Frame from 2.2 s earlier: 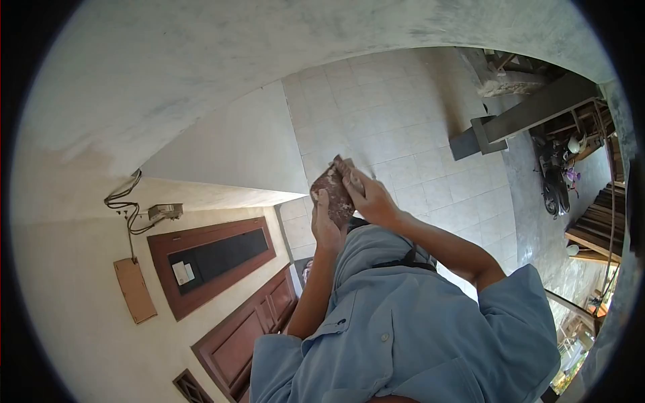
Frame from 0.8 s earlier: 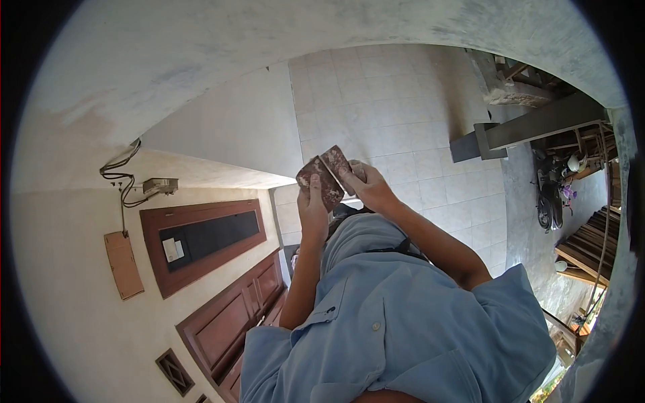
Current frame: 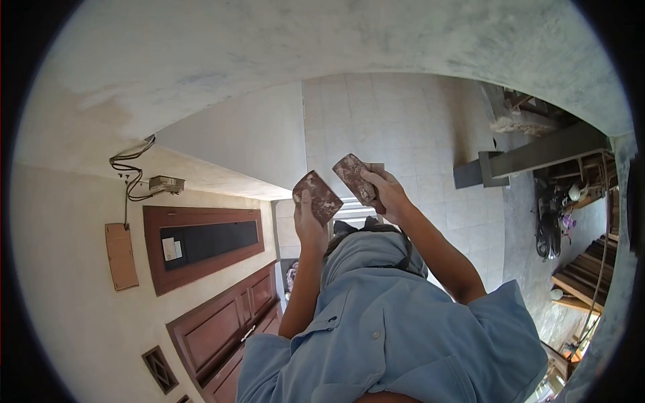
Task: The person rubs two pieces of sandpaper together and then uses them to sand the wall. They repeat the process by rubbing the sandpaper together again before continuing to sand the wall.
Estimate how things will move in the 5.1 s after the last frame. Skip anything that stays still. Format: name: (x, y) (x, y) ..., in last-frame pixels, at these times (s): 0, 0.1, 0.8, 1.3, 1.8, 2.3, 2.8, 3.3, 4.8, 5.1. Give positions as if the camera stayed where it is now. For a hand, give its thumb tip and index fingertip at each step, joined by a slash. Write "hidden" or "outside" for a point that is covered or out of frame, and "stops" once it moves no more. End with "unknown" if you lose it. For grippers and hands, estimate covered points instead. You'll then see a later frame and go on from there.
folded brown sandpaper sheet: (317, 197) (306, 199) (140, 159) (129, 136) (124, 135) (132, 133) (118, 139) (132, 131) (132, 131) (126, 131)
left hand: (303, 192)/(308, 186) (290, 196)/(296, 190) (154, 136)/(136, 134) (139, 117)/(120, 121) (127, 116)/(114, 120) (134, 117)/(121, 121) (118, 121)/(113, 126) (135, 111)/(121, 117) (132, 112)/(122, 116) (128, 114)/(122, 120)
right hand: (363, 174)/(357, 170) (369, 162)/(361, 158) unknown

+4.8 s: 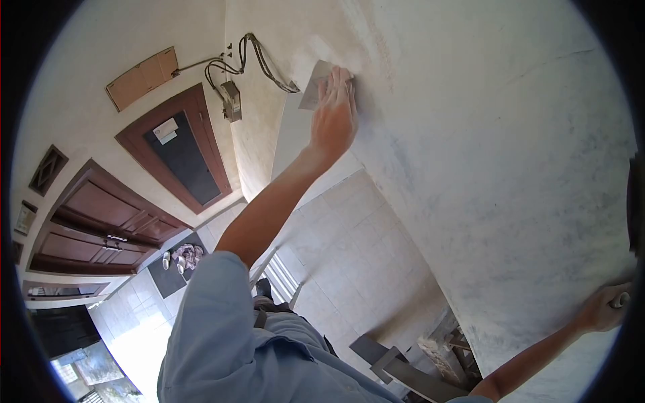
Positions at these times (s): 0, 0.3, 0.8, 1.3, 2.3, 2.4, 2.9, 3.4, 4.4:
folded brown sandpaper sheet: (324, 87) (315, 70) (316, 86) (299, 65) (298, 71) (300, 72) (310, 92) (292, 71) (299, 85)
left hand: (349, 81)/(339, 65) (338, 68)/(327, 59) (339, 86)/(327, 65) (322, 68)/(311, 53) (322, 71)/(313, 56) (320, 69)/(308, 54) (334, 90)/(326, 73) (315, 65)/(308, 61) (319, 80)/(314, 72)

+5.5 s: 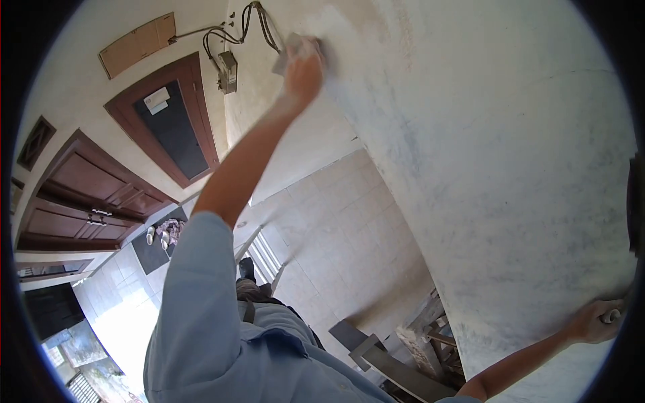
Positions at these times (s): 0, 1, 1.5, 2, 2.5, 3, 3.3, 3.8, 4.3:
folded brown sandpaper sheet: (297, 56) (300, 41) (303, 45) (331, 86) (319, 53) (337, 89) (327, 64) (345, 95) (329, 84)
left hand: (317, 52)/(308, 42) (325, 41)/(318, 26) (328, 48)/(317, 32) (356, 88)/(355, 74) (347, 55)/(344, 47) (365, 96)/(361, 79) (353, 64)/(353, 56) (372, 95)/(370, 78) (354, 92)/(349, 75)

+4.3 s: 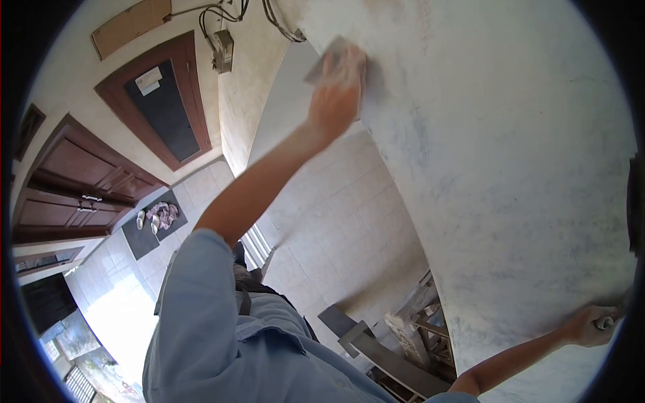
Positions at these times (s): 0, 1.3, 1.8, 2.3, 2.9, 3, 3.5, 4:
folded brown sandpaper sheet: (335, 62) (320, 64) (311, 48) (310, 52) (307, 45) (307, 42) (319, 44) (330, 31)
left hand: (361, 72)/(357, 54) (343, 59)/(337, 47) (334, 52)/(327, 36) (333, 53)/(330, 44) (327, 44)/(326, 38) (333, 39)/(325, 32) (344, 42)/(343, 34) (354, 34)/(348, 17)

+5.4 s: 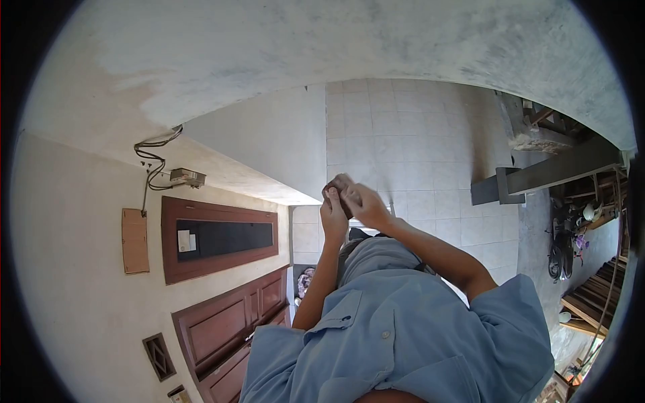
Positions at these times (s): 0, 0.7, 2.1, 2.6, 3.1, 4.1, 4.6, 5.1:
folded brown sandpaper sheet: (336, 199) (340, 196) (337, 203) (343, 198) (347, 198) (365, 206) (364, 205) (350, 199)
brown sandpaper block with handle: (348, 188) (360, 175) (353, 192) (356, 181) (348, 161) (363, 137) (359, 157) (346, 152)
left hand: (333, 189)/(339, 187) (325, 190)/(336, 186) (324, 194)/(336, 191) (331, 189)/(338, 189) (333, 184)/(339, 187) (357, 194)/(360, 195) (351, 190)/(354, 193) (335, 186)/(339, 188)
right hand: (345, 195)/(346, 189) (355, 181)/(357, 178) (350, 195)/(356, 192) (355, 185)/(355, 185) (345, 159)/(348, 160) (362, 134)/(371, 138) (360, 166)/(360, 159) (347, 159)/(348, 152)

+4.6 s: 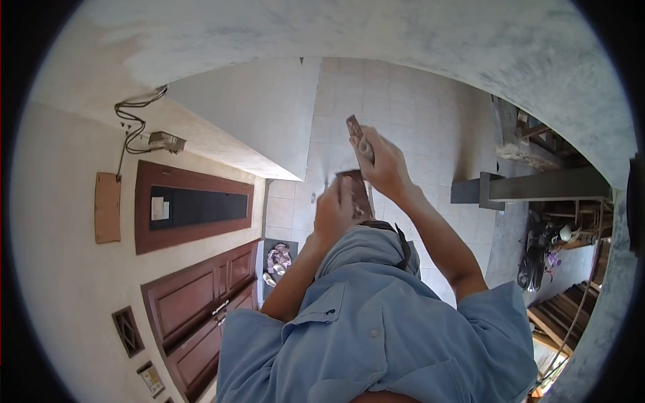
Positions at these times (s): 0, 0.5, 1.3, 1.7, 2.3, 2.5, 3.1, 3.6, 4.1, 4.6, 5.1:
folded brown sandpaper sheet: (355, 195) (341, 186) (302, 179) (326, 195) (302, 175) (330, 197) (289, 177) (291, 182) (289, 170) (322, 189) (337, 196)
brown sandpaper block with handle: (359, 143) (347, 136) (329, 190) (327, 148) (324, 187) (328, 146) (324, 209) (322, 209) (317, 218) (332, 151) (351, 120)
left hand: (343, 177)/(345, 180) (327, 170)/(330, 173) (273, 163)/(295, 150) (299, 173)/(319, 161) (279, 157)/(303, 139) (309, 174)/(328, 169) (273, 164)/(302, 144) (270, 166)/(291, 151) (264, 155)/(279, 150) (305, 173)/(310, 173) (321, 181)/(326, 185)
right hand: (358, 153)/(359, 146) (346, 144)/(349, 136) (326, 186)/(327, 185) (326, 152)/(327, 158) (319, 185)/(321, 182) (331, 148)/(329, 151) (320, 213)/(321, 207) (320, 214)/(328, 214) (321, 226)/(320, 220) (336, 161)/(335, 153) (351, 130)/(345, 116)

